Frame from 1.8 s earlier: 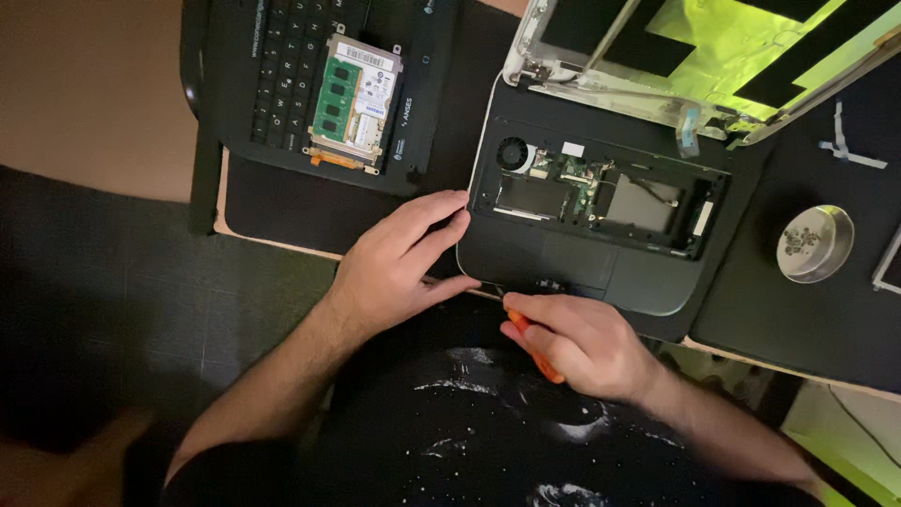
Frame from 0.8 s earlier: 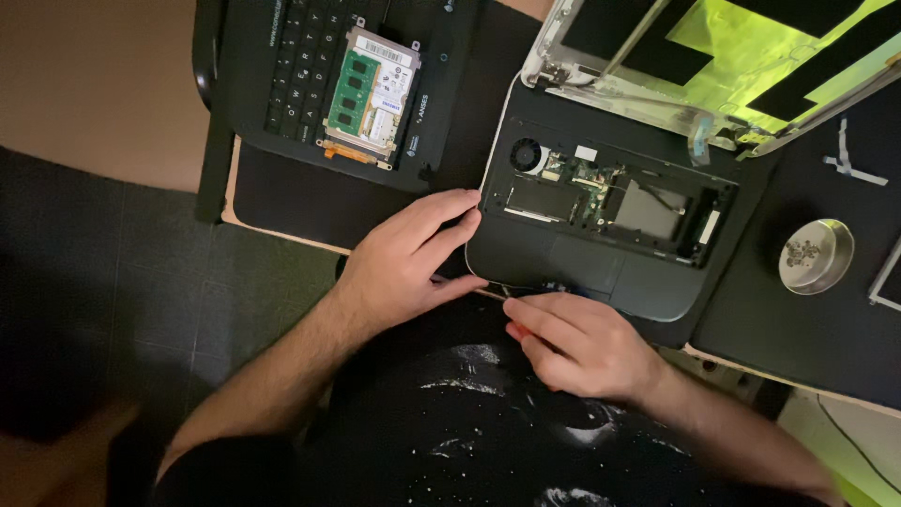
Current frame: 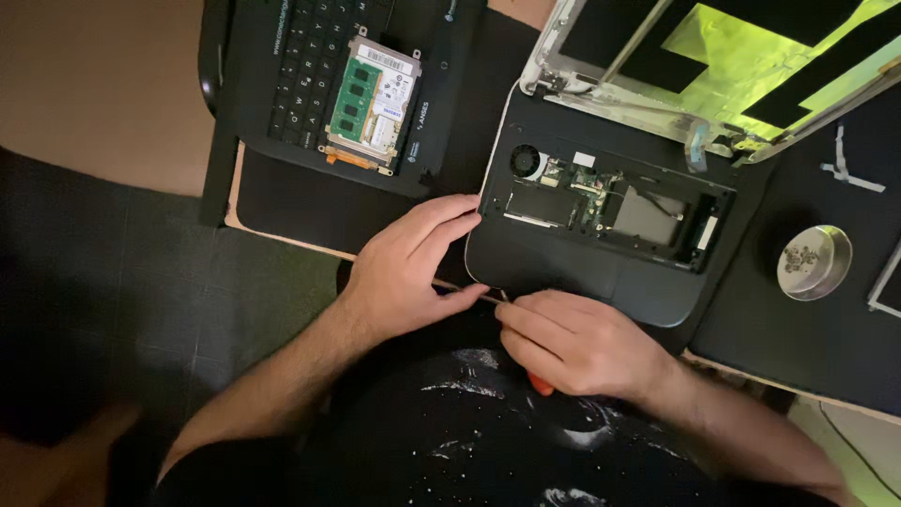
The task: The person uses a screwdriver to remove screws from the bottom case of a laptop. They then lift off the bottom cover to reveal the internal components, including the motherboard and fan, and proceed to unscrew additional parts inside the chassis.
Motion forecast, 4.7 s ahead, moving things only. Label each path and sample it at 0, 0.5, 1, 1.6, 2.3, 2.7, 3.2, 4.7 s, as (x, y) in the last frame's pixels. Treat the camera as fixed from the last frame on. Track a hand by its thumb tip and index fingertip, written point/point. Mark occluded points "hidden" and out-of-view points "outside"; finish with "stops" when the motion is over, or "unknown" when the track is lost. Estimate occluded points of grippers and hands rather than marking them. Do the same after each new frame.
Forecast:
orange-handled screwdriver: (535, 372) (534, 380) (507, 219) (482, 245) (442, 178) (493, 144) (499, 178) (528, 90)
left hand: (485, 279)/(481, 214) (487, 280)/(478, 216) (488, 284)/(464, 228) (489, 281)/(463, 225) (490, 284)/(468, 233) (491, 281)/(470, 231) (486, 268)/(470, 229) (515, 291)/(478, 224)
right hand: (513, 348)/(503, 333) (513, 349)/(500, 325) (479, 237)/(485, 212) (470, 248)/(469, 237) (447, 210)/(447, 192) (484, 179)/(483, 156) (479, 192)/(474, 171) (513, 119)/(513, 94)

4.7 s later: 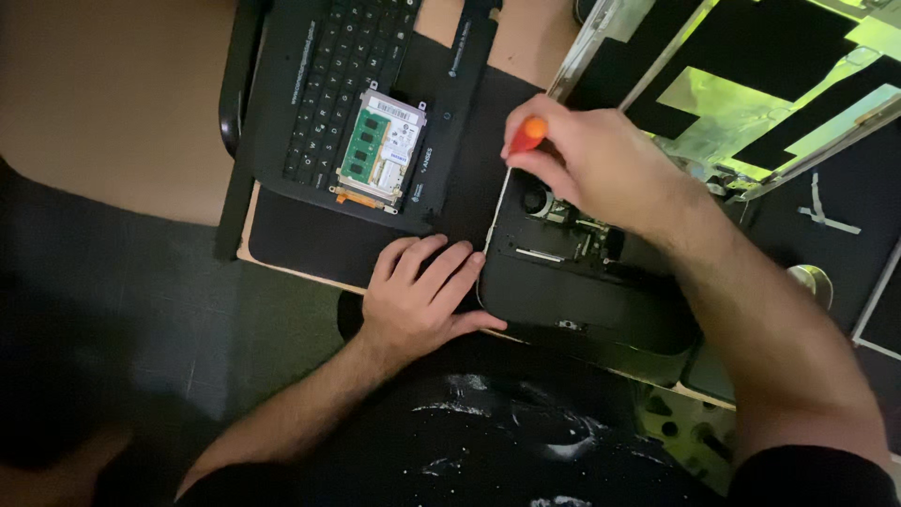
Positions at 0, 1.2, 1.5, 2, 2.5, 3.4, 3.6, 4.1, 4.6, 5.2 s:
orange-handled screwdriver: (525, 139) (752, 322) stops
black laptop palm rest cover: (601, 251) (611, 254) (604, 260) (590, 275) (597, 282) (597, 288) (597, 290) (605, 308) (608, 309) (615, 285)
left hand: (512, 324)/(477, 259) (503, 313)/(485, 260) (498, 310)/(479, 267) (482, 334)/(466, 276) (485, 337)/(474, 269) (484, 345)/(467, 286) (482, 350)/(463, 291) (480, 364)/(461, 314) (464, 317)/(460, 306) (456, 344)/(440, 347)
right hand: (511, 165)/(511, 142) (643, 357)/(718, 306) (636, 361)/(707, 316) (618, 376)/(684, 336) (625, 388)/(690, 346) (667, 383)/(679, 359) (668, 388)/(679, 361) (668, 401)/(684, 378) (661, 401)/(690, 379) (725, 384)/(739, 347)

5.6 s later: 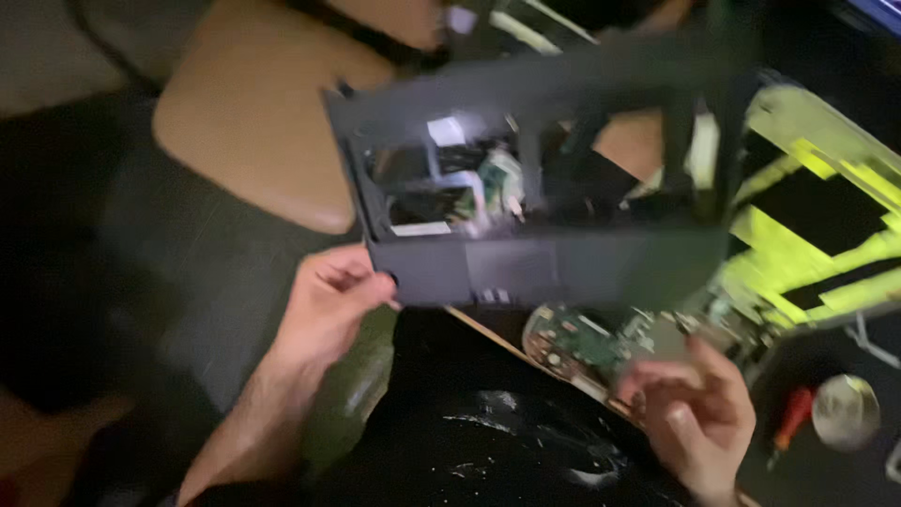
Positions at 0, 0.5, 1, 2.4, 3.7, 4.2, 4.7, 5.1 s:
orange-handled screwdriver: (791, 424) (791, 424) (791, 424) (791, 424) (744, 374) (747, 369) (738, 363) (737, 366)
black laptop palm rest cover: (535, 183) (219, 112) (298, 132) (275, 113) stops
left hand: (395, 285)/(388, 293) (242, 192)/(240, 209) (306, 202)/(311, 212) (524, 275)/(543, 261) (534, 275)/(541, 267) (573, 321)/(577, 277) (570, 310)/(576, 266) (539, 277)/(551, 263)
right hand: (675, 407)/(694, 339) (565, 329)/(567, 294) (531, 319)/(530, 294) (752, 382)/(775, 382) (751, 377)/(731, 351) (749, 374)/(741, 349) (741, 371)/(734, 351) (737, 375)/(741, 352)

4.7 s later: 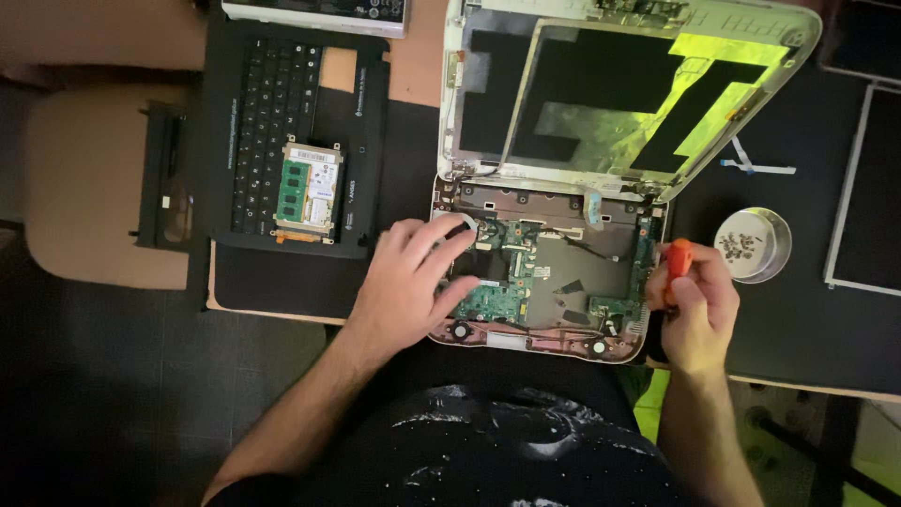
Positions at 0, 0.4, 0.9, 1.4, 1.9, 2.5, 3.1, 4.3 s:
orange-handled screwdriver: (676, 272) (677, 275) (517, 214) (454, 190) (448, 198) (447, 201) (439, 211) (446, 200)
left hand: (479, 279)/(472, 234) (436, 258)/(443, 240) (461, 281)/(456, 255) (459, 280)/(450, 260) (453, 273)/(453, 260) stops
right hand: (679, 280)/(668, 261) (678, 284)/(674, 260) (505, 243)/(535, 167) (441, 199)/(450, 164) (440, 207)/(444, 185) (435, 207)/(441, 191) (448, 204)/(437, 203) (461, 186)/(421, 184)

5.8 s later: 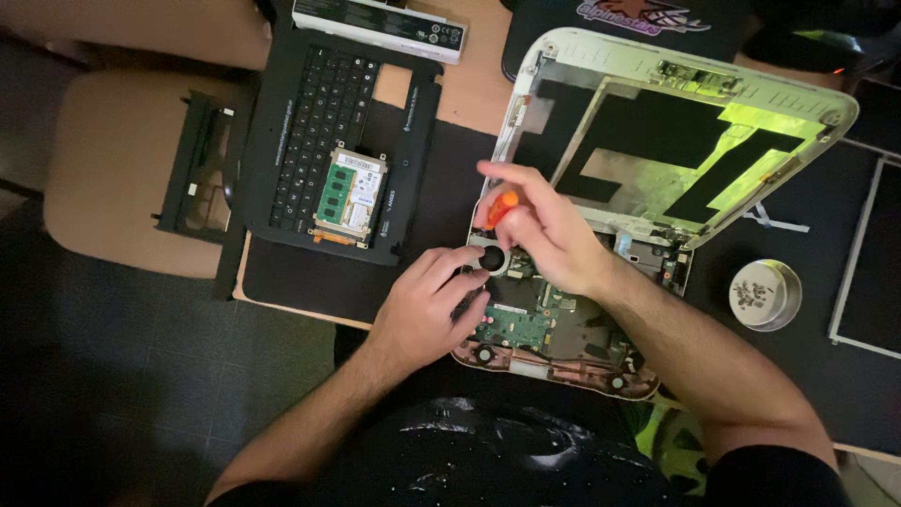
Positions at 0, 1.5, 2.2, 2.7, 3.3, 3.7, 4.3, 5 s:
orange-handled screwdriver: (498, 210) (856, 329) (844, 311) (880, 304) (880, 268) (856, 262) (706, 303) (507, 259)
round metal screw dish: (766, 294) (766, 294) (741, 307) (728, 309) stops
left hand: (487, 289)/(486, 277) (497, 293)/(498, 283) (498, 292)/(499, 281) (498, 292)/(499, 281) (500, 294)/(499, 281) (496, 292)/(500, 281) (459, 283)/(467, 257) (498, 338)/(487, 300)
right hand: (508, 210)/(480, 171) (822, 311)/(833, 316) (829, 302)/(786, 275) (869, 299)/(830, 276) (857, 260)/(849, 246) (837, 259)/(831, 244) (656, 308)/(673, 293) (496, 262)/(491, 234)

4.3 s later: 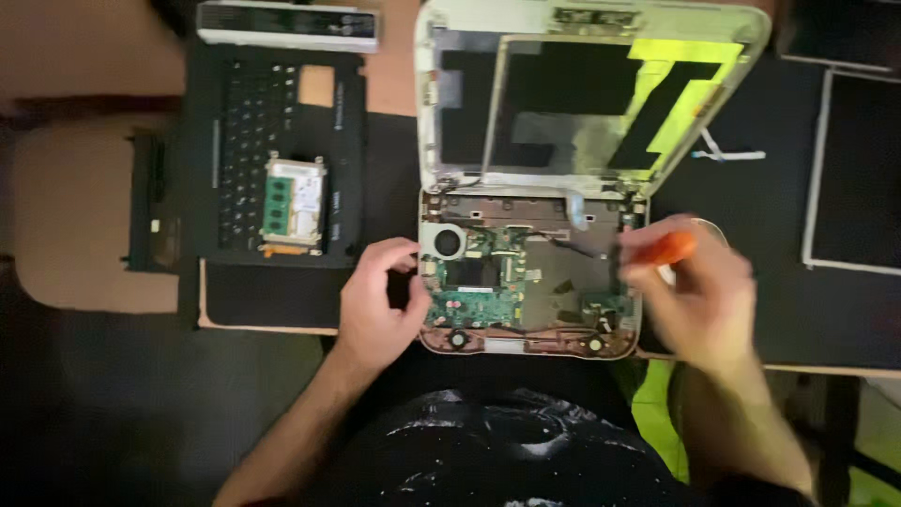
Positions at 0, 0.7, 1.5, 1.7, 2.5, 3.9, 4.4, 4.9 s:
orange-handled screwdriver: (656, 252) (448, 243) (436, 251) (445, 256) (439, 261) (444, 258) (439, 254) (447, 260)
left hand: (414, 275)/(415, 247) (457, 323)/(441, 286) stops
right hand: (608, 266)/(623, 248) (440, 248)/(427, 220) (448, 259)/(425, 226) (441, 268)/(432, 245) (445, 264)/(419, 262) (445, 264)/(423, 261) (453, 248)/(412, 241) (439, 272)/(425, 255)

